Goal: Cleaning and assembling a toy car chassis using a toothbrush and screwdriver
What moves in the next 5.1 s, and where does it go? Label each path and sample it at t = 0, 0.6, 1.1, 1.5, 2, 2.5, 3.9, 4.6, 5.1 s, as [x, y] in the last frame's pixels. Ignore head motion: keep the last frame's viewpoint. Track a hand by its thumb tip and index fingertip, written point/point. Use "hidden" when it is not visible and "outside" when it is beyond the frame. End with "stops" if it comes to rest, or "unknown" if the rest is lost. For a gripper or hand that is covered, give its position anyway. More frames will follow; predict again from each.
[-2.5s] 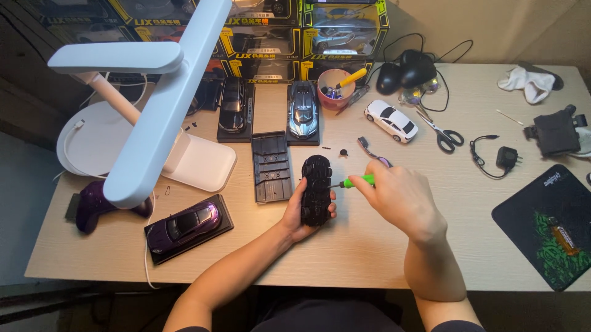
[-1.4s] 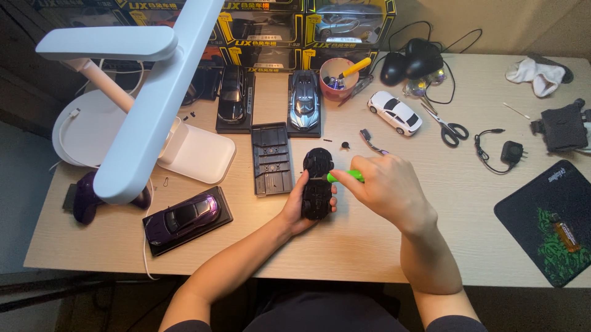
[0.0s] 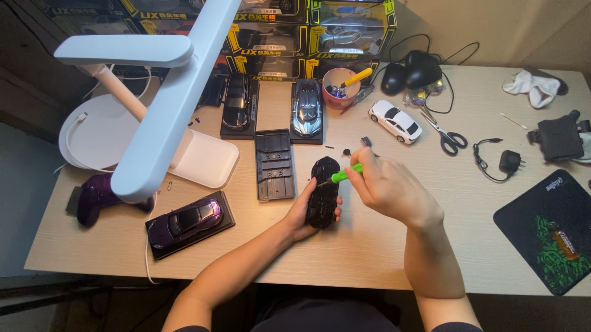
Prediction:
green-handled screwdriver: [344, 174] [340, 181] [343, 177] [340, 180] [345, 181] [344, 181] [343, 183] [343, 180] [359, 164]
left hand: [314, 175]/[342, 189] [314, 175]/[340, 188] [317, 178]/[342, 192] [315, 175]/[340, 190] [315, 175]/[339, 191] [314, 175]/[339, 190] [315, 174]/[338, 190] [312, 174]/[339, 190] [296, 171]/[330, 185]
right hand: [348, 172]/[356, 166] [338, 184]/[349, 178] [331, 183]/[347, 170] [328, 189]/[343, 170] [340, 183]/[360, 178] [343, 188]/[353, 182] [338, 187]/[356, 177] [340, 182]/[360, 178] [360, 166]/[367, 163]

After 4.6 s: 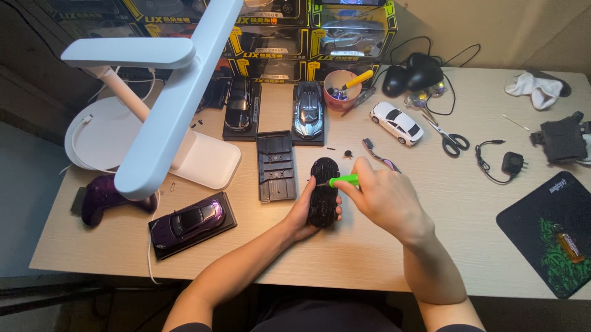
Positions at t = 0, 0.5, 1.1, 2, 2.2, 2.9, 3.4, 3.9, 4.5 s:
black toy car: [323, 193] [317, 188] [322, 197] [340, 238] [340, 237] [340, 250] [338, 244] [323, 203] [316, 194]
green-handled screwdriver: [344, 181] [358, 165] [374, 160] [337, 166] [330, 166] [343, 169] stops
left hand: [314, 175]/[340, 192] [297, 172]/[331, 187] [306, 180]/[344, 197] [315, 205]/[355, 245] [315, 205]/[356, 243] [318, 218]/[356, 256] [308, 205]/[353, 250] [291, 181]/[343, 203] [287, 177]/[335, 193]
right hand: [341, 183]/[360, 179] [361, 167]/[368, 164] [377, 164]/[382, 157] [335, 172]/[330, 162] [327, 174]/[329, 153] [281, 192]/[285, 190] [280, 181]/[287, 180] [342, 145]/[340, 146] [329, 160]/[326, 160]

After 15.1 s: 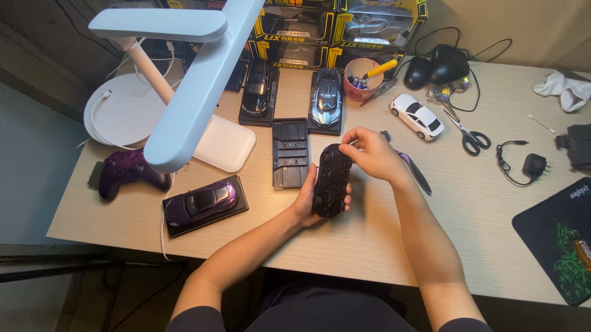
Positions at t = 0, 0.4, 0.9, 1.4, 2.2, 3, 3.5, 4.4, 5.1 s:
green-handled screwdriver: hidden hidden hidden hidden [363, 159] [370, 139] [379, 142] [375, 142] [385, 146]
right hand: [343, 149]/[344, 144] [344, 149]/[340, 145] [342, 148]/[339, 144] [341, 149]/[339, 144] [403, 161]/[405, 152] [372, 146]/[373, 132] [379, 146]/[381, 135] [374, 143]/[376, 135] [373, 145]/[398, 136]

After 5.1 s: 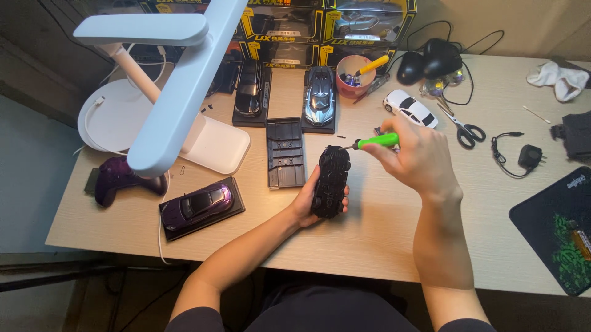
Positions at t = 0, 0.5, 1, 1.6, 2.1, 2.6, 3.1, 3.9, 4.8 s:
right hand: [364, 142]/[389, 132] [384, 129]/[396, 131] [383, 132]/[393, 124] [384, 133]/[396, 125] [377, 130]/[397, 127] [378, 128]/[400, 132] [391, 137]/[399, 131] [388, 144]/[397, 134] [390, 138]/[399, 134]

